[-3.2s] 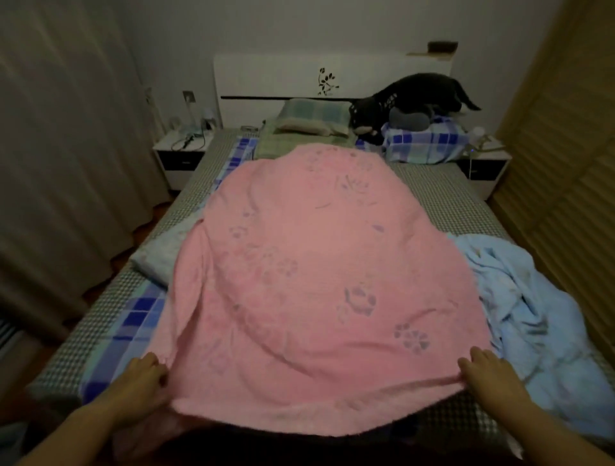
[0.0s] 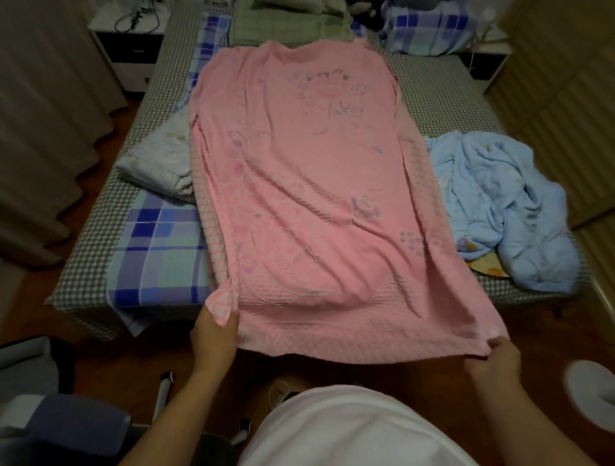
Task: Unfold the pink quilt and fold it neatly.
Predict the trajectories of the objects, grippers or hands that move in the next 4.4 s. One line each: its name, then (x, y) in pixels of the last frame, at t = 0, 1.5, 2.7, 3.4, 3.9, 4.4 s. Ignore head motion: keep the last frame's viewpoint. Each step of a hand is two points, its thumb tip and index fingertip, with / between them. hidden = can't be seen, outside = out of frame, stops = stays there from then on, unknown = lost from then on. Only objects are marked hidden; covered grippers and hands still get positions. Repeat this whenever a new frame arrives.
pink floral quilt: (322, 207) (280, 171) (283, 173) (316, 136) (410, 54) (385, 17)
left hand: (238, 308)/(228, 300) (278, 299)/(282, 302) (273, 305)/(280, 304) (338, 160)/(356, 133) outside outside
right hand: (481, 335)/(479, 332) (290, 301)/(284, 300) (277, 323)/(276, 315) (389, 138)/(373, 146) outside outside

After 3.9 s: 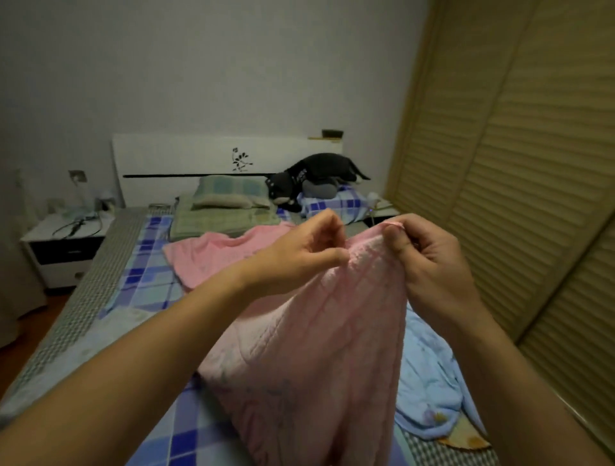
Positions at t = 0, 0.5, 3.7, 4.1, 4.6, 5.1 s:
pink floral quilt: (312, 351) (287, 298) (290, 301) (298, 253) (300, 292) (272, 347)
left hand: (356, 254)/(346, 246) (334, 246)/(328, 250) (218, 177)/(217, 182) (232, 135)/(231, 140) (252, 212)/(244, 215) (244, 318)/(238, 323)
right hand: (387, 224)/(372, 236) (421, 176)/(401, 182) unknown

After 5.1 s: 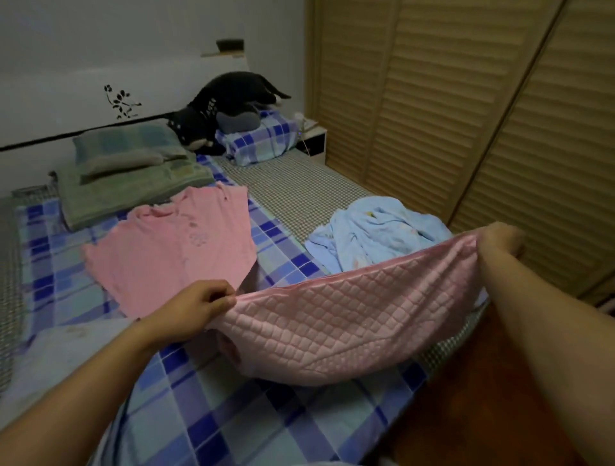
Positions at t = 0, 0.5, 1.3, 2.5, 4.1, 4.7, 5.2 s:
pink floral quilt: (279, 317) (224, 284) (213, 295) (211, 296) (282, 341) (271, 355) (275, 360)
left hand: (235, 300)/(232, 309) (290, 323)/(289, 326) (275, 343)/(277, 344) (277, 344)/(281, 335) (244, 364)/(236, 375) (219, 371)/(213, 367) (220, 372)/(224, 374)
right hand: (491, 237)/(488, 239) (276, 328)/(277, 333) (286, 340)/(292, 345) (290, 339)/(295, 343) (439, 192)/(437, 190) (431, 237)/(425, 234) unknown

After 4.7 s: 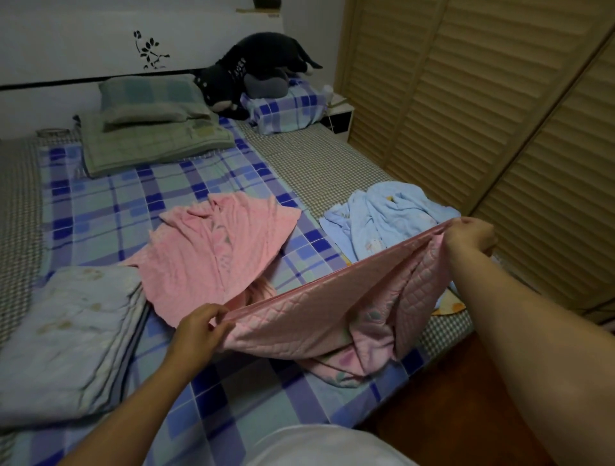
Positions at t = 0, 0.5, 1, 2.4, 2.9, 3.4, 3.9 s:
pink floral quilt: (283, 317) (286, 322) (280, 322) (370, 227) (352, 236) (360, 210) (281, 241)
left hand: (231, 325)/(227, 320) (232, 326)/(237, 328) (223, 328)/(222, 333) (297, 204)/(300, 211) (285, 194)/(281, 209) (318, 295)/(299, 283) (121, 217)/(110, 219)

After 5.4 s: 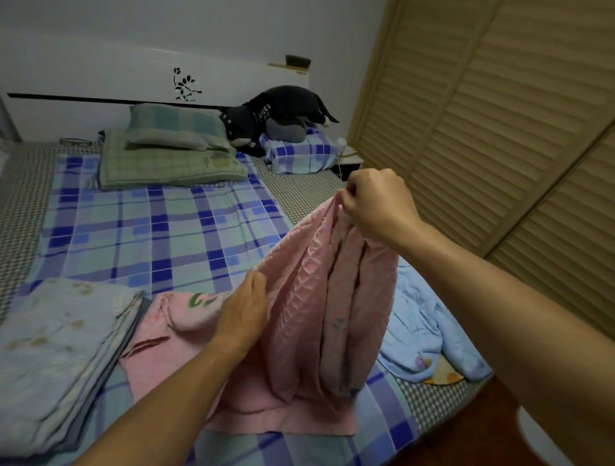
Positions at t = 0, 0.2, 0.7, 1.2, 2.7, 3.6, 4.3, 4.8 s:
pink floral quilt: (293, 331) (293, 330) (298, 333) (302, 333) (285, 309) (267, 368) (304, 324) (306, 329)
left hand: (261, 300)/(263, 291) (282, 311)/(272, 299) (276, 329)/(276, 323) (309, 304)/(297, 304) (231, 321)/(237, 310) (266, 313)/(258, 309) (279, 291)/(271, 267) (219, 333)/(224, 333)
right hand: (344, 188)/(352, 203) (341, 188)/(349, 203) (357, 195)/(361, 209) (335, 202)/(344, 216) (358, 180)/(362, 189) (289, 293)/(304, 303) (345, 201)/(361, 226) (343, 201)/(346, 225)

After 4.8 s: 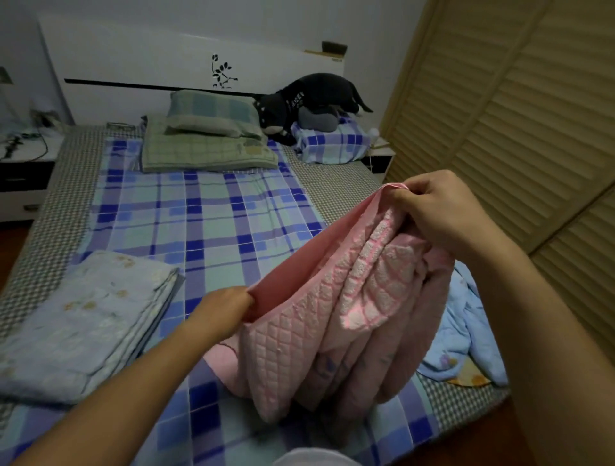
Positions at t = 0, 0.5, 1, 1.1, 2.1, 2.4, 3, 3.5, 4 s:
pink floral quilt: (336, 312) (344, 309) (346, 321) (353, 329) (358, 440) (354, 456) (356, 455) (359, 451) (357, 449)
left hand: (251, 311)/(254, 311) (292, 374)/(278, 381) (273, 383)/(278, 354) (256, 377)/(255, 367) outside outside outside outside outside
right hand: (385, 186)/(386, 211) (409, 180)/(410, 207) (409, 190)/(412, 214) (415, 195)/(418, 219) (454, 401)/(437, 386) outside outside outside outside

